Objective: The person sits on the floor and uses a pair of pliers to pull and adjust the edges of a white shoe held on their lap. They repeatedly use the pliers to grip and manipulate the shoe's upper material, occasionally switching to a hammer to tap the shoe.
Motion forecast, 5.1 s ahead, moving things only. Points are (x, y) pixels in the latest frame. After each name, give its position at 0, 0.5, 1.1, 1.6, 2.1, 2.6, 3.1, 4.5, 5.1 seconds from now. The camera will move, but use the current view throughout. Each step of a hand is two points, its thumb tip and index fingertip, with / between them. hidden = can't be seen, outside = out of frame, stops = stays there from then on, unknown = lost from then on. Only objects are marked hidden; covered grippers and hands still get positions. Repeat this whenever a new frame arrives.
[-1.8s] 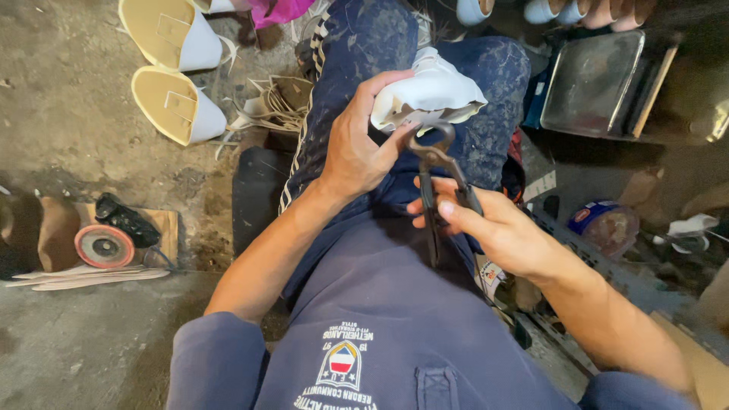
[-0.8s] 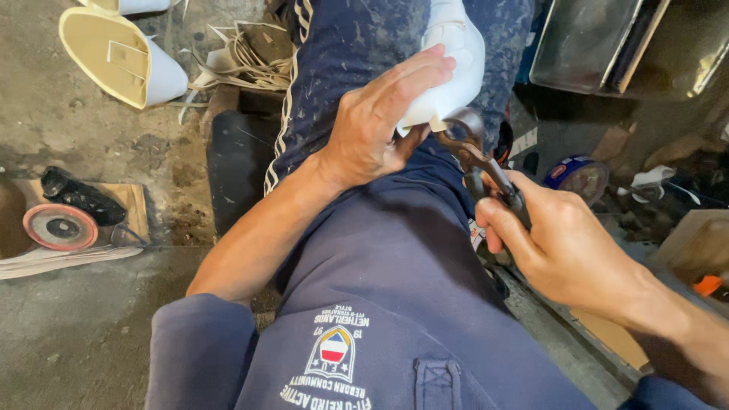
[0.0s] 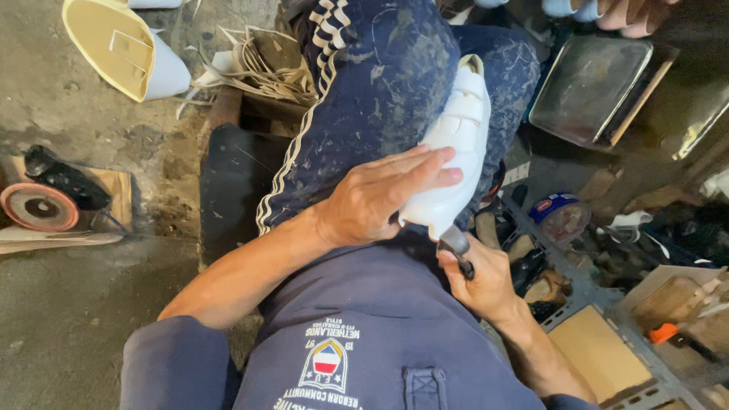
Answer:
white strap shoe: (453, 148) (462, 124) (460, 102) (463, 82) (465, 81) (463, 97) (465, 89) (475, 91) (478, 108)
black-handled metal pliers: (458, 248) (479, 236) (475, 186) (483, 145) (484, 144) (465, 183) (462, 185) (486, 143) (478, 178)
left hand: (435, 206)/(447, 154) (442, 181)/(455, 144) (437, 139)/(451, 102) (435, 122)/(455, 75) (427, 126)/(450, 68) (412, 174)/(451, 109) (442, 123)/(452, 88) (437, 101)/(447, 69) (444, 139)/(451, 108)
right hand: (445, 255)/(443, 261) (467, 256)/(455, 247) (464, 228)/(447, 209) (466, 201)/(449, 201) (461, 186)/(452, 190) (450, 211)/(450, 209) (450, 208)/(449, 200) (474, 176)/(462, 155) (458, 198)/(465, 194)

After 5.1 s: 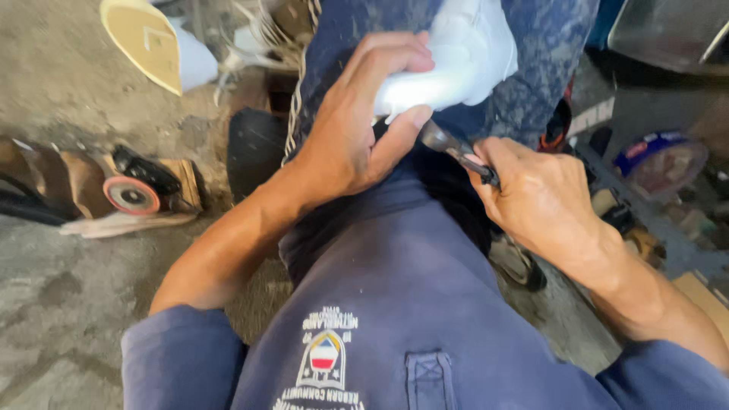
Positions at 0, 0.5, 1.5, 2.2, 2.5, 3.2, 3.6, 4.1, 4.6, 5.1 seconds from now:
white strap shoe: (458, 63) (455, 51) (460, 82) (463, 70) (459, 79) (459, 81) (462, 71) (461, 63) (459, 70) (468, 69)
black-handled metal pliers: (459, 153) (435, 156) (457, 188) stops
cobbler's hammer: hidden hidden hidden (508, 125) (503, 121) (573, 116) (611, 115) (509, 139) (567, 114) (565, 126)
left hand: (419, 108)/(424, 67) (411, 109)/(414, 71) (416, 74)/(415, 40) (437, 84)/(416, 32) (439, 89)/(417, 32) (435, 118)/(422, 54) (428, 118)/(428, 70) (413, 118)/(421, 64) (419, 116)/(422, 67) (425, 117)/(430, 70)
right hand: (471, 166)/(480, 160) (434, 178)/(435, 188) outside (486, 136)/(486, 105) (475, 119)/(476, 76) (514, 128)/(521, 103) (558, 136)/(552, 141) (471, 133)/(479, 111) (522, 129)/(523, 102) (526, 135)/(530, 116)

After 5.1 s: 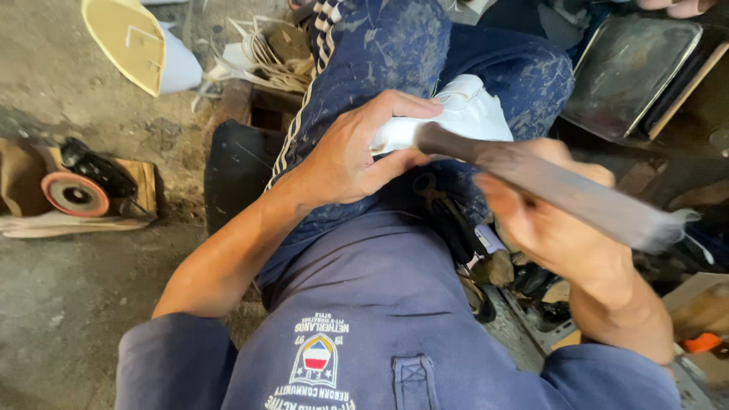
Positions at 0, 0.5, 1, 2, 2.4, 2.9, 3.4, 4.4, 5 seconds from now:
white strap shoe: (453, 117) (444, 124) (475, 170) (459, 112) (462, 110) (450, 115) (420, 95) (418, 107) (438, 184)
cobbler's hammer: (535, 177) (564, 153) (627, 203) (611, 153) (627, 158) hidden hidden hidden hidden
left hand: (420, 154)/(429, 115) (424, 156)/(428, 111) (533, 239)/(588, 211) (477, 158)/(485, 117) (477, 154)/(484, 107) (431, 213)/(434, 191) (379, 106)/(396, 47) (388, 66)/(439, 78) (413, 244)/(402, 224)
right hand: (504, 180)/(507, 165) (527, 167)/(531, 147) (590, 195)/(580, 200) (590, 158)/(594, 165) (571, 146)/(597, 145) (645, 113)/(646, 120) unknown

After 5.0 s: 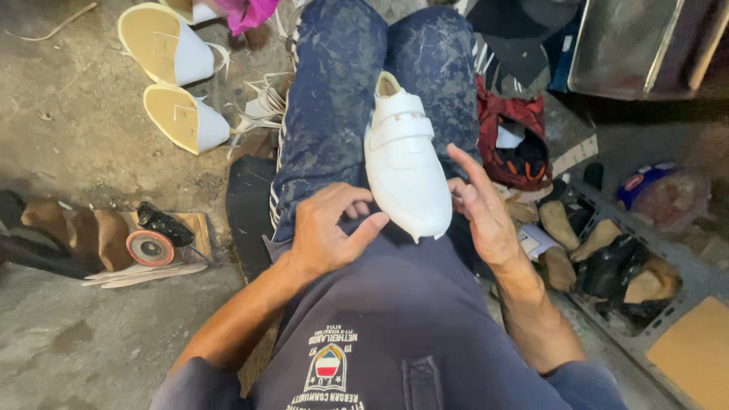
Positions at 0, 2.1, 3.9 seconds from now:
white strap shoe: (404, 159) (424, 118) (414, 104)
left hand: (391, 221)/(380, 205) (404, 172)/(397, 70) (378, 117)/(374, 56)
right hand: (471, 189)/(451, 151) outside unknown

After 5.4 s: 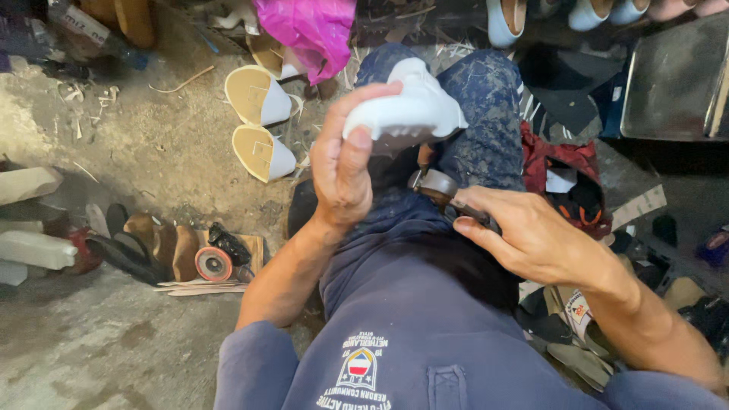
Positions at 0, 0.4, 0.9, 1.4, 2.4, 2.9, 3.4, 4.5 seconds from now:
white strap shoe: (408, 108) (419, 91) (422, 82) (446, 91) (453, 121) (453, 96) (456, 90) (442, 125)
black-handled metal pliers: (453, 202) (444, 153) (455, 138) (505, 166) (518, 190) (495, 192) (474, 181) (510, 210)
left hand: (364, 138)/(389, 93) (377, 114)/(403, 72) (381, 102)/(407, 65) (426, 138)/(454, 93) (457, 143)/(475, 107) (453, 129)/(472, 91) (451, 129)/(466, 92) (424, 115)/(404, 80)
right hand: (462, 225)/(454, 213) (457, 184)/(435, 164) (485, 158)/(485, 150) (557, 185)/(513, 149) (533, 194)/(519, 160) (514, 187)/(518, 168) (490, 192)/(487, 168) outside

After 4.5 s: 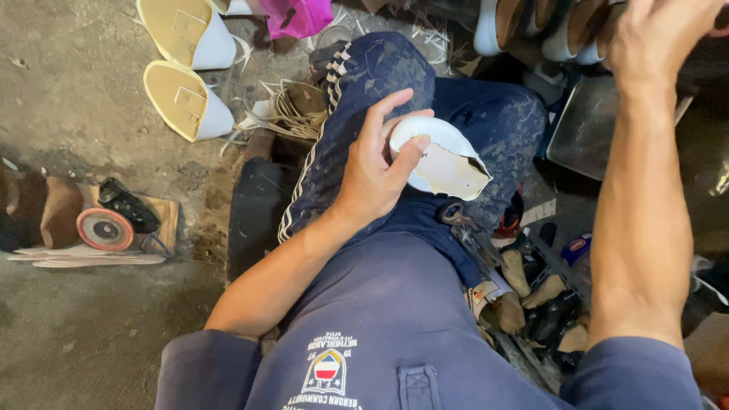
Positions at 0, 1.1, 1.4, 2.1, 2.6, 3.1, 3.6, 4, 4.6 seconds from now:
white strap shoe: (442, 157) (426, 145) (425, 148) (420, 145) (414, 142) (419, 142) (425, 139) (419, 149) (430, 144)
cobbler's hammer: hidden (521, 208) (477, 188) (480, 193) (476, 185) (540, 154) (532, 193) (496, 159) (538, 186)
left hand: (426, 143)/(409, 95) (427, 141)/(403, 97) (418, 145)/(403, 92) (418, 139)/(399, 100) (413, 132)/(400, 96) (418, 135)/(398, 94) (420, 136)/(400, 94) (415, 140)/(397, 91) (427, 161)/(407, 89)
right hand: outside/(661, 0) (485, 217)/(464, 224) (445, 193)/(455, 183) (451, 191)/(470, 189) (450, 183)/(459, 182) (506, 166)/(508, 149) (489, 206)/(498, 198) (444, 161)/(445, 181) (491, 194)/(466, 227)

